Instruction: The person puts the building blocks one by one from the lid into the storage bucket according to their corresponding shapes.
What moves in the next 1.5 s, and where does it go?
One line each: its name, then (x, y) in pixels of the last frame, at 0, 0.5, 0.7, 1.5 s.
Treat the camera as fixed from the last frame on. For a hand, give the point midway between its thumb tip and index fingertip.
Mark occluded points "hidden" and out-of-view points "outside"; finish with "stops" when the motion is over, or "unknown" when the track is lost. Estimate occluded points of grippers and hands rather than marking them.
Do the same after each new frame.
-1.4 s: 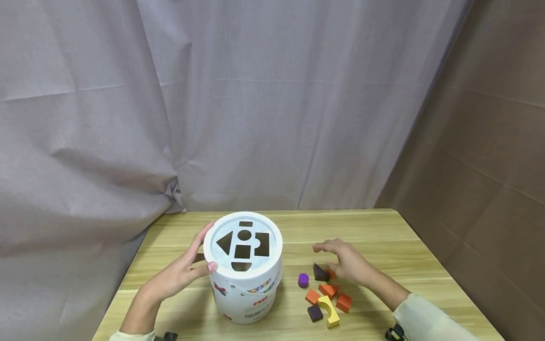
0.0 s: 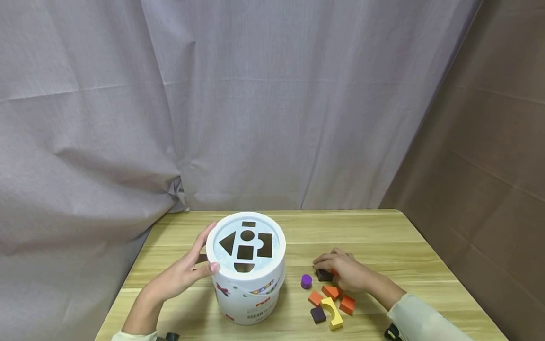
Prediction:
dark purple triangular block: (324, 275) (324, 275) (323, 272) (322, 263)

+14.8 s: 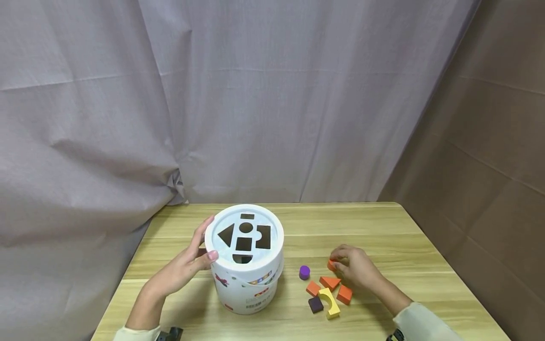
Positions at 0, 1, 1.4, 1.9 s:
orange cylinder block: (332, 265) (328, 249) (319, 240) (310, 235)
right hand: (340, 261) (336, 244) (327, 236) (319, 231)

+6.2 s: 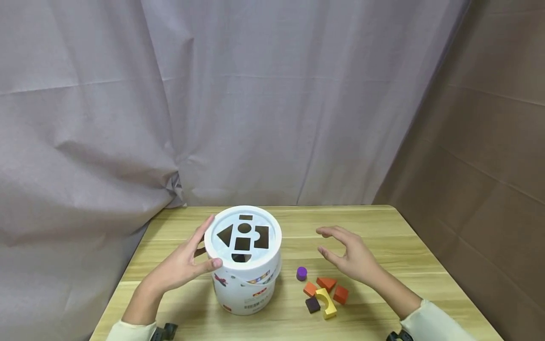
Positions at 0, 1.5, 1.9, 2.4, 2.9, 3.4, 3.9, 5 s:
orange triangular block: (327, 283) (324, 282) (326, 281) (325, 279) (325, 275) (324, 272) (324, 270) (317, 252)
right hand: (326, 239) (327, 278) (327, 280) (327, 274) (330, 272) (328, 272) (330, 269) (326, 250)

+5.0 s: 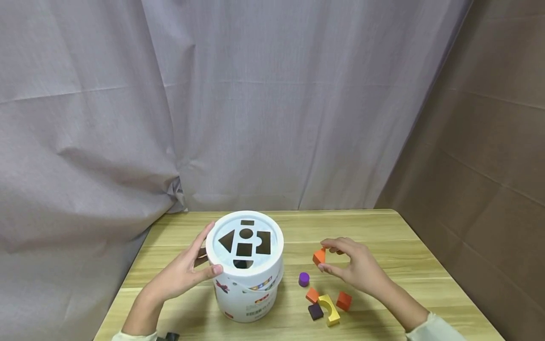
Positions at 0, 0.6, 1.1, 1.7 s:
orange triangular block: (319, 257) (312, 247) (304, 241) (291, 236)
right hand: (329, 255) (323, 245) (315, 239) (302, 235)

